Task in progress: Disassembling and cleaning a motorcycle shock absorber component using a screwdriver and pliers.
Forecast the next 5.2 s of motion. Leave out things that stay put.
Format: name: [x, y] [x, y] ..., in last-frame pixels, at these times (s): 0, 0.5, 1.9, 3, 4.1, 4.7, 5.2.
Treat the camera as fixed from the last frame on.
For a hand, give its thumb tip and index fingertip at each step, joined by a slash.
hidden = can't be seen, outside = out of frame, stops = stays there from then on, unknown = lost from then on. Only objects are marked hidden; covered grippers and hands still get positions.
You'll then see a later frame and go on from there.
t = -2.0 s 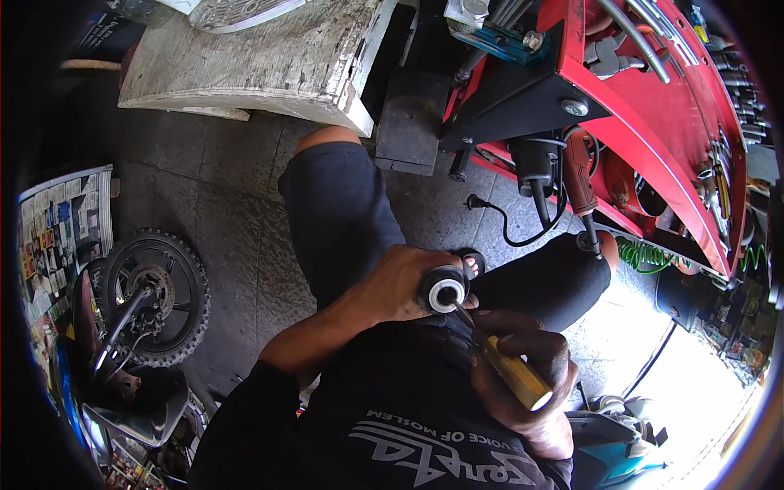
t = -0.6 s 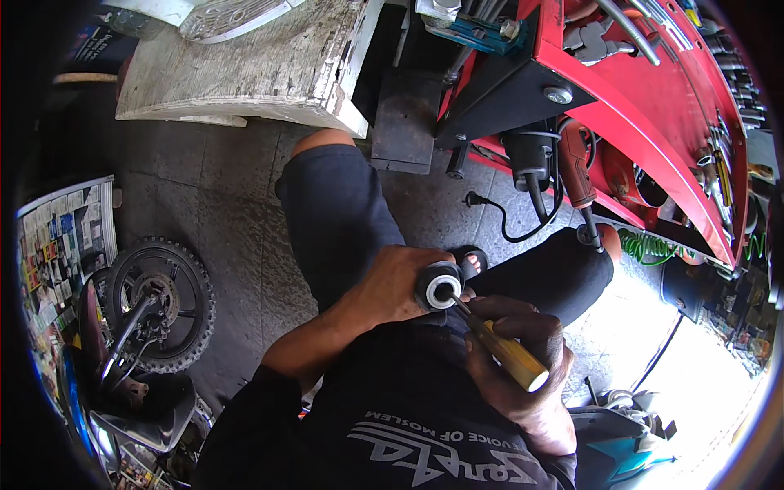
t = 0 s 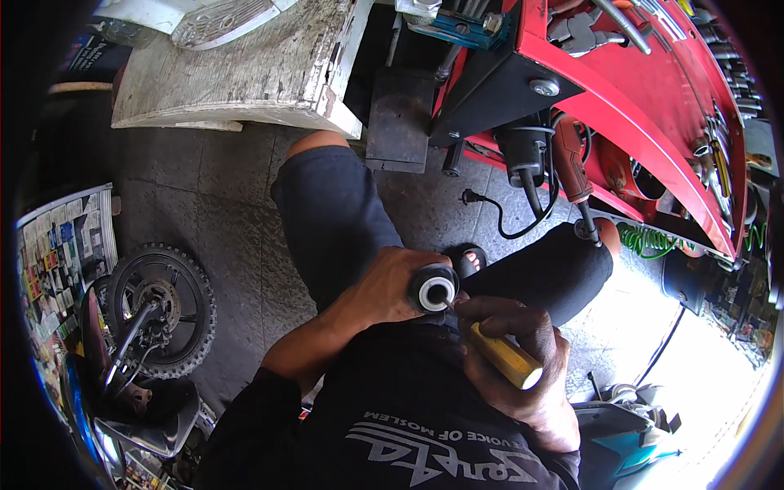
screwdriver with worn amber-yellow handle: [495, 349] [497, 352] [506, 349] [506, 347] [505, 351] [508, 354] [531, 362]
right hand: [460, 350]/[486, 321] [472, 347]/[492, 327] [464, 343]/[492, 314] [462, 339]/[491, 310] [465, 348]/[487, 317] [464, 351]/[489, 320] [481, 350]/[516, 322]

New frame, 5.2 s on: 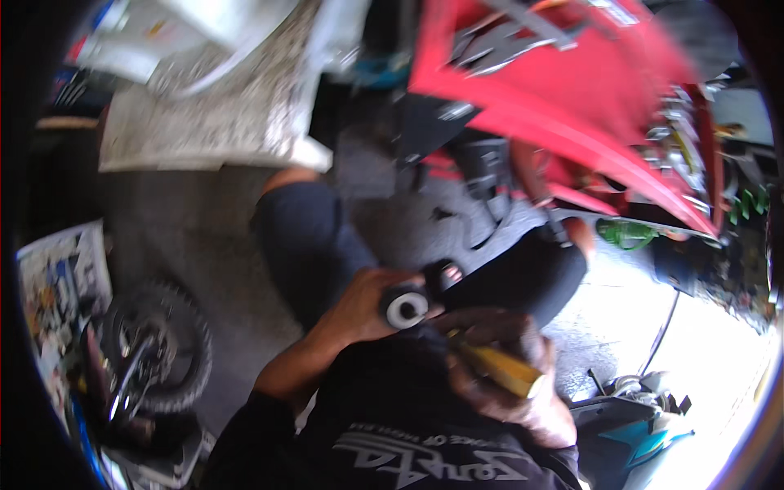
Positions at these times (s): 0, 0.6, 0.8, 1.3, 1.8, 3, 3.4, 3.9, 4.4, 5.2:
black cylindrical shock absorber with silver end: [404, 306] [365, 278] [355, 265] [355, 244] [295, 247] [369, 284] [368, 290] [364, 292] [360, 295] [368, 297]
screwdriver with worn amber-yellow handle: [496, 365] hidden [763, 220] [745, 177] [735, 166] hidden hidden hidden hidden hidden
long screwdriver with yellow and black striped handle: [682, 144] [682, 144] [682, 144] [682, 144] [682, 144] hidden [497, 352] [483, 352] [477, 358] [487, 361]
left hand: [424, 311]/[409, 303] [400, 282]/[381, 281] [384, 267]/[369, 267] [383, 241]/[375, 238] [326, 243]/[315, 233] [403, 275]/[374, 278] [400, 279]/[369, 285] unknown

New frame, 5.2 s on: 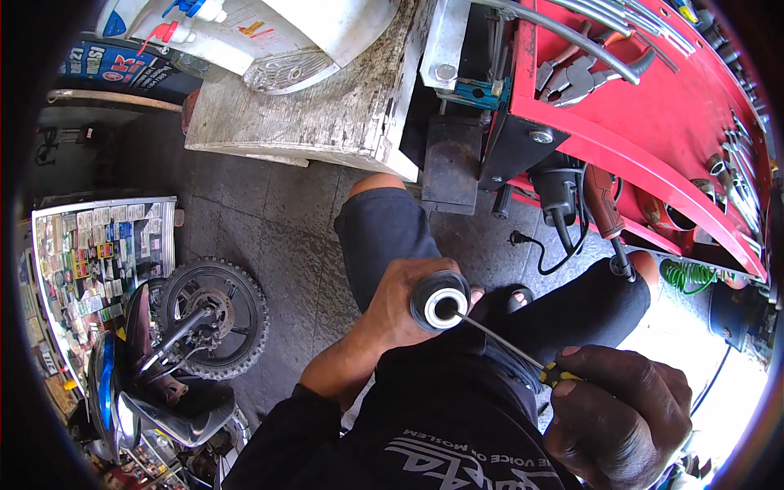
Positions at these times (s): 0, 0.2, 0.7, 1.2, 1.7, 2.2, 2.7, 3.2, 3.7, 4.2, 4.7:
long screwdriver with yellow and black striped handle: [544, 370] [543, 372] [544, 372] [547, 370] [543, 378] [536, 385] [536, 387] [531, 391] [534, 394] [534, 391] [535, 384]
right hand: [566, 403]/[567, 387] [569, 394]/[565, 381] [574, 392]/[567, 381] [564, 413]/[573, 386] [569, 420]/[580, 389] [563, 418]/[567, 398] [569, 407]/[567, 395] [559, 405]/[556, 395] [561, 415]/[564, 397] [566, 417]/[568, 397] [565, 402]/[562, 389]

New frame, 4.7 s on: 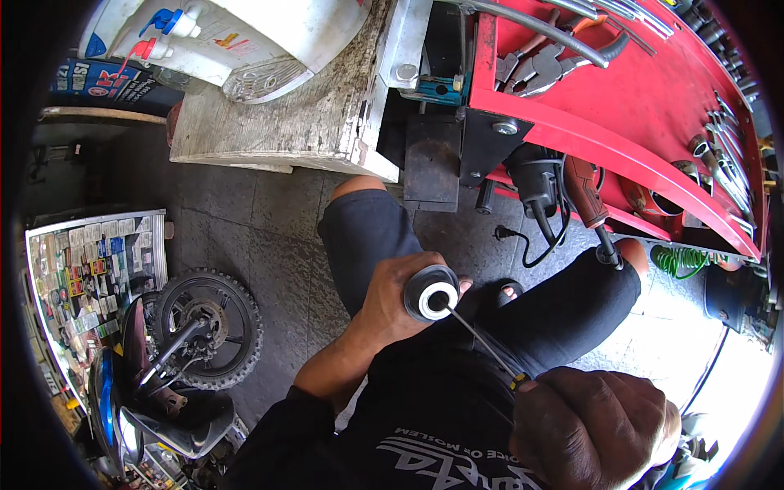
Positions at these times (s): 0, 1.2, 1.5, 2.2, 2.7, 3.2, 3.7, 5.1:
long screwdriver with yellow and black striped handle: [514, 379] [523, 360] [531, 353] [535, 357] [542, 373] [628, 369] [558, 324] [552, 364]
left hand: [468, 286]/[443, 286] [464, 289]/[439, 288] [469, 295]/[442, 294] [472, 301]/[444, 300] [474, 302]/[443, 298] [464, 304]/[441, 299] [467, 306]/[443, 299] [475, 299]/[447, 299]
right hand: [547, 396]/[542, 383] [543, 380]/[541, 363] [538, 394]/[544, 372] [543, 388]/[552, 368] [566, 395]/[560, 374] [615, 403]/[674, 351] [535, 334]/[537, 334] [490, 391]/[526, 344]

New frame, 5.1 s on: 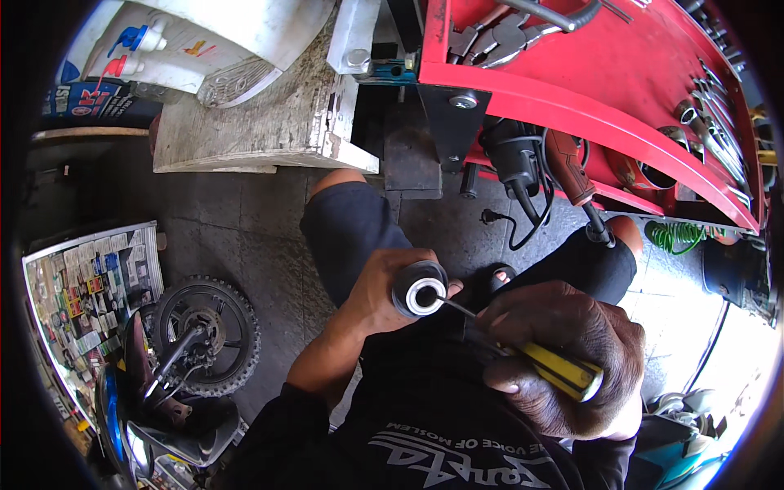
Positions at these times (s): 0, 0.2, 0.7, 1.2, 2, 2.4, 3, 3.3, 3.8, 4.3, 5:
black cylindrical shock absorber with silver end: [420, 290] [421, 289] [419, 288] [419, 293] [421, 297] [425, 300] [424, 300] [424, 303] [427, 305] [429, 308] [437, 301]
long screwdriver with yellow and black striped handle: [534, 354] [535, 351] [543, 357] [540, 355] [550, 357] [536, 352] [523, 347] [523, 329] [513, 350] [510, 326] [529, 333]
left hand: [459, 287]/[430, 288] [459, 287]/[430, 288] [460, 290]/[429, 289] [457, 298]/[428, 294] [457, 302]/[434, 297] [456, 310]/[434, 302] [456, 310]/[432, 301] [457, 313]/[434, 301] [454, 319]/[438, 303] [453, 325]/[457, 300] [465, 315]/[454, 295]
right hand: [468, 385]/[503, 333] [470, 385]/[507, 332] [490, 390]/[526, 337] [489, 382]/[516, 333] [483, 392]/[515, 341] [470, 393]/[499, 327] [484, 365]/[497, 314] [478, 353]/[497, 300] [467, 368]/[491, 301] [464, 364]/[490, 273] [458, 381]/[499, 293]

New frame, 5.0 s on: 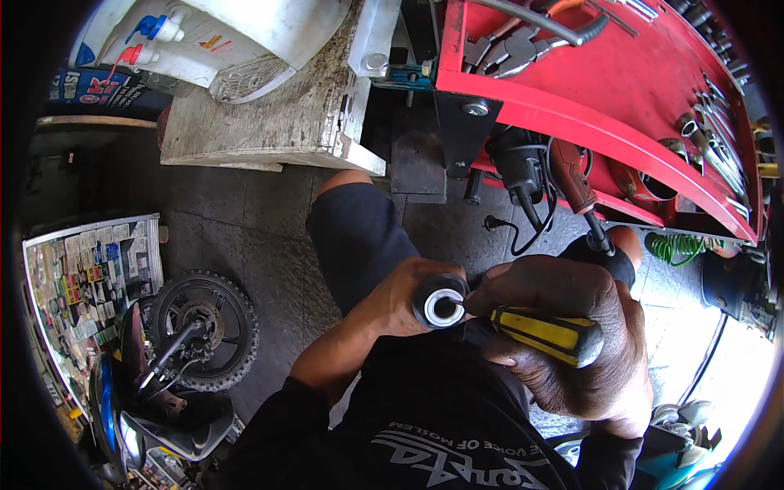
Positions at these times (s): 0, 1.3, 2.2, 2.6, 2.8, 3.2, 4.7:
black cylindrical shock absorber with silver end: [440, 303] [444, 290] [448, 284] [429, 265] [429, 252] [390, 252] [172, 170]
long screwdriver with yellow and black striped handle: [532, 330] [556, 364] [562, 367] [591, 290] [621, 265] hidden [353, 125]
left hand: [466, 318]/[456, 297] [472, 305]/[457, 289] [481, 296]/[458, 285] [468, 268]/[449, 266] [468, 257]/[451, 252] [431, 249]/[411, 253] [184, 142]/[217, 113]
right hand: [462, 375]/[505, 290] [484, 341]/[490, 312] [487, 338]/[510, 326] [553, 309]/[548, 295] [593, 280]/[590, 265] unknown

